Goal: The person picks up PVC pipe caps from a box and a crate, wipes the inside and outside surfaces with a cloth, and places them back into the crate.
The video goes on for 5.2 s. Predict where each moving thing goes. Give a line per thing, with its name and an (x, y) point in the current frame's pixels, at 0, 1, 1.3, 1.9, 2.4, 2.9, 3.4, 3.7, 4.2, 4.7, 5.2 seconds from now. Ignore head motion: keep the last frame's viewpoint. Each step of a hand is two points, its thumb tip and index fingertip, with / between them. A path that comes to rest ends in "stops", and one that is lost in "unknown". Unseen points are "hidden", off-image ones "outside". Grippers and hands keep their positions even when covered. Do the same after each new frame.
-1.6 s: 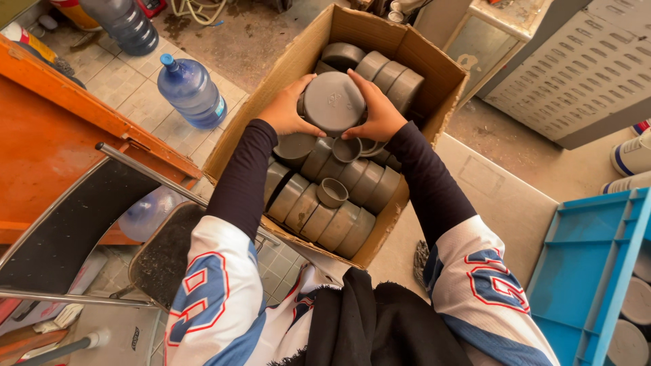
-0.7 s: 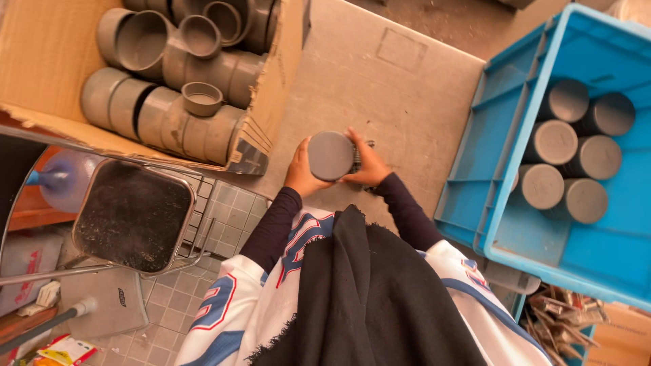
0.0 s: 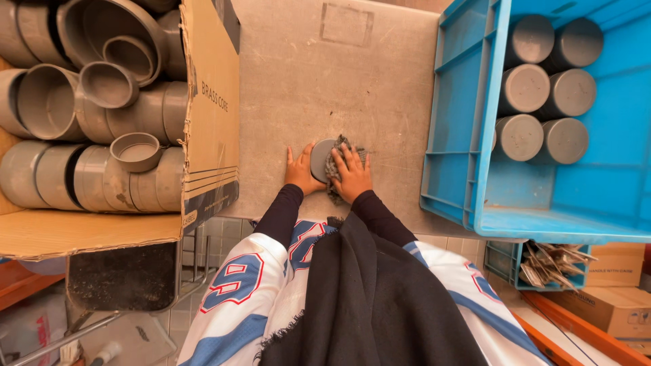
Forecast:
gray patterned cloth: (343, 163) (325, 167) (330, 156) (346, 173) (329, 161) (337, 183) (322, 174) (329, 178) (337, 159) (323, 170) (345, 157)
left hand: (337, 189)/(319, 141) (333, 184)/(318, 140) (330, 186)/(318, 138) (336, 189)/(321, 141) (325, 180)/(320, 142) (334, 184)/(322, 140) (327, 187)/(317, 146) (326, 182)/(322, 140) (334, 187)/(325, 141) (331, 181)/(322, 143) (336, 183)/(329, 141)
right hand: (326, 176)/(329, 147) (307, 181)/(295, 158) (319, 141)/(324, 118) (337, 183)/(335, 156) (309, 170)/(311, 136) (325, 203)/(323, 165) (311, 184)/(303, 148) (321, 194)/(307, 171) (328, 154)/(335, 127) (314, 182)/(301, 149) (340, 142)/(352, 119)

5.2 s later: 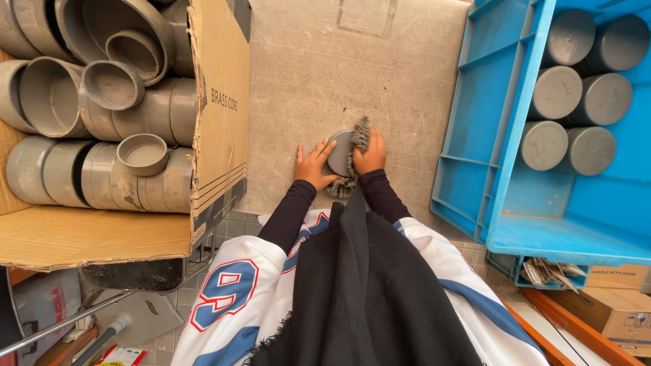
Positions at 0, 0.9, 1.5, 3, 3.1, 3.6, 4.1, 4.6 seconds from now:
gray PVC pipe cap: (345, 153) (340, 157) (336, 158) (341, 136) (338, 134) (346, 131) (345, 167) (342, 149)
gray patterned cloth: (357, 150) (347, 158) (357, 155) (342, 164) (342, 162) (342, 159) (358, 135) (348, 170)
left hand: (347, 181)/(342, 138) (343, 159)/(348, 149) (336, 158)/(334, 156) (326, 139)/(316, 154) (323, 137)/(311, 152) (333, 133)/(324, 146) (350, 166)/(360, 140) (358, 187)/(349, 126)
right hand: (353, 140)/(368, 116) (331, 165)/(338, 144) (345, 166)/(364, 137) (343, 146)/(344, 147) (356, 145)/(361, 146) (346, 145)/(344, 141) (365, 150)/(364, 141) (350, 146)/(353, 143)

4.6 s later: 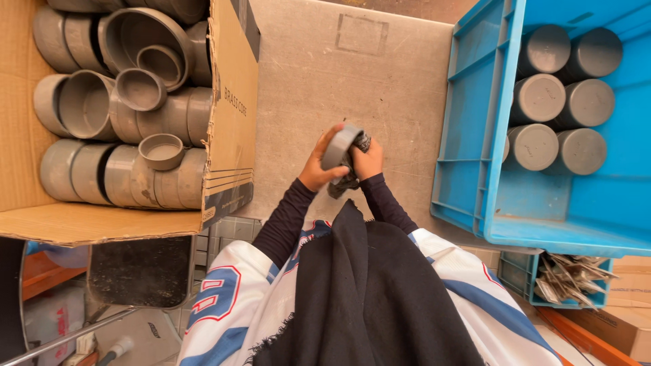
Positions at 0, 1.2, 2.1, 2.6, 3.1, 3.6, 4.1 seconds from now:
gray PVC pipe cap: (342, 148) (347, 172) (355, 153) (334, 138) (345, 150) (344, 155) (342, 142)
gray patterned cloth: (349, 171) (365, 145) (349, 182) (364, 184) (335, 149) (352, 156) (339, 158)
left hand: (357, 179)/(347, 124) (345, 166)/(363, 163) (358, 172)/(357, 127) (313, 134)/(334, 107) (319, 130)/(351, 121) (326, 129)/(355, 132) (327, 119)/(353, 126)
right hand: (350, 149)/(352, 146) (366, 151)/(369, 152) (343, 157)/(346, 147) (352, 174)/(345, 164) (335, 169)/(321, 146) (353, 170)/(357, 182) (339, 169)/(325, 163)

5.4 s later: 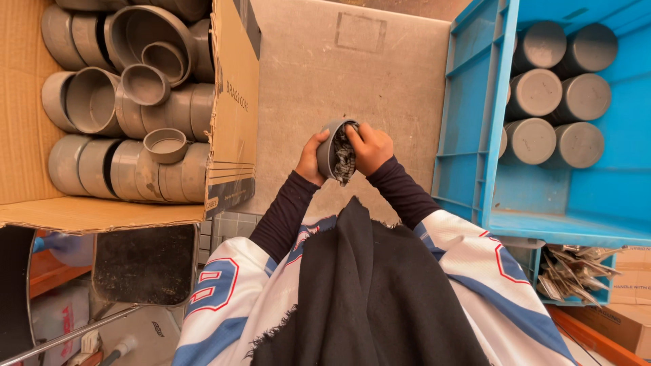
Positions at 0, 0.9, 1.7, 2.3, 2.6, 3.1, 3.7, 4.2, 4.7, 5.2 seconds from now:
gray PVC pipe cap: (337, 148) (330, 152) (332, 172) (342, 170) (351, 150) (361, 147) (486, 162) (565, 171) (532, 193) (524, 190)
gray patterned cloth: (344, 159) (338, 171) (360, 186) (363, 130) (358, 145) (382, 159) (365, 162) stops
left hand: (329, 134)/(346, 136) (327, 132)/(339, 135) (321, 138)/(318, 156) (325, 153)/(337, 157) (333, 139)/(345, 141) (335, 139)/(346, 140) (472, 220)/(470, 131) (532, 204)/(586, 139) (523, 221)/(543, 168) (506, 212)/(530, 168)
right hand: (352, 137)/(344, 129) (331, 170)/(343, 166) (370, 142)/(368, 161) (357, 130)/(362, 129) (342, 176)/(348, 159) (380, 174)/(394, 165) (455, 201)/(552, 160) (549, 207)/(622, 155) (534, 202)/(535, 173) (546, 194)/(528, 178)

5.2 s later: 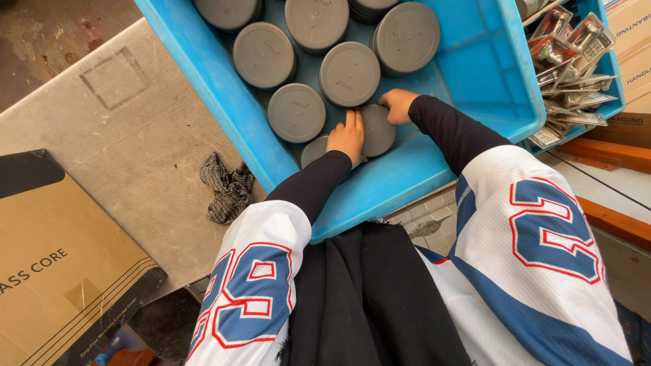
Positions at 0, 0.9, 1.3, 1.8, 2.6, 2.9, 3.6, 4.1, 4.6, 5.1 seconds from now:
gray patterned cloth: (227, 189) (227, 189) (227, 189) (227, 189) (227, 189) (227, 189) (227, 189) (227, 189) (227, 189) (240, 171)
gray PVC pipe cap: outside outside outside outside outside outside outside outside (147, 217) (187, 210)
left hand: (366, 168)/(360, 107) (363, 153)/(349, 101) (203, 206)/(142, 174) outside outside outside outside outside (182, 243)/(103, 233) (212, 231)/(156, 218)
right hand: (390, 127)/(374, 110) (376, 119)/(369, 100) (215, 172)/(194, 145) outside outside outside outside outside (180, 231)/(126, 204) (231, 207)/(222, 188)

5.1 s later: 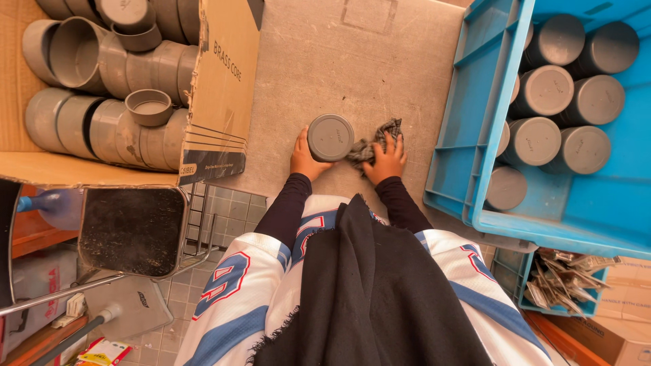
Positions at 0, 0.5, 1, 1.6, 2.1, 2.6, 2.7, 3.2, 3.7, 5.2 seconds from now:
gray patterned cloth: (374, 145) (345, 140) (326, 140) (330, 145) (351, 136) (330, 143) (334, 137) (346, 150) (330, 142) (370, 149)
gray PVC pipe cap: (331, 137) (337, 142) (343, 139) (346, 136) (339, 139) (345, 139) (339, 140) (338, 144) (346, 143) (358, 137)
left hand: (343, 168)/(309, 122) (348, 167)/(325, 121) (335, 159)/(323, 130) (334, 159)/(324, 123) (342, 167)/(327, 119) (337, 160)/(325, 121) (339, 162)/(325, 121) (340, 164)/(330, 123) (330, 159)/(325, 128) (362, 167)/(352, 110)
right hand: (361, 163)/(371, 144) (340, 159)/(350, 120) (313, 156)/(307, 119) (321, 161)/(310, 127) (345, 142)/(361, 109) (326, 163)/(318, 122) (330, 151)/(329, 109) (335, 168)/(351, 129) (315, 159)/(319, 119) (365, 147)/(387, 122)

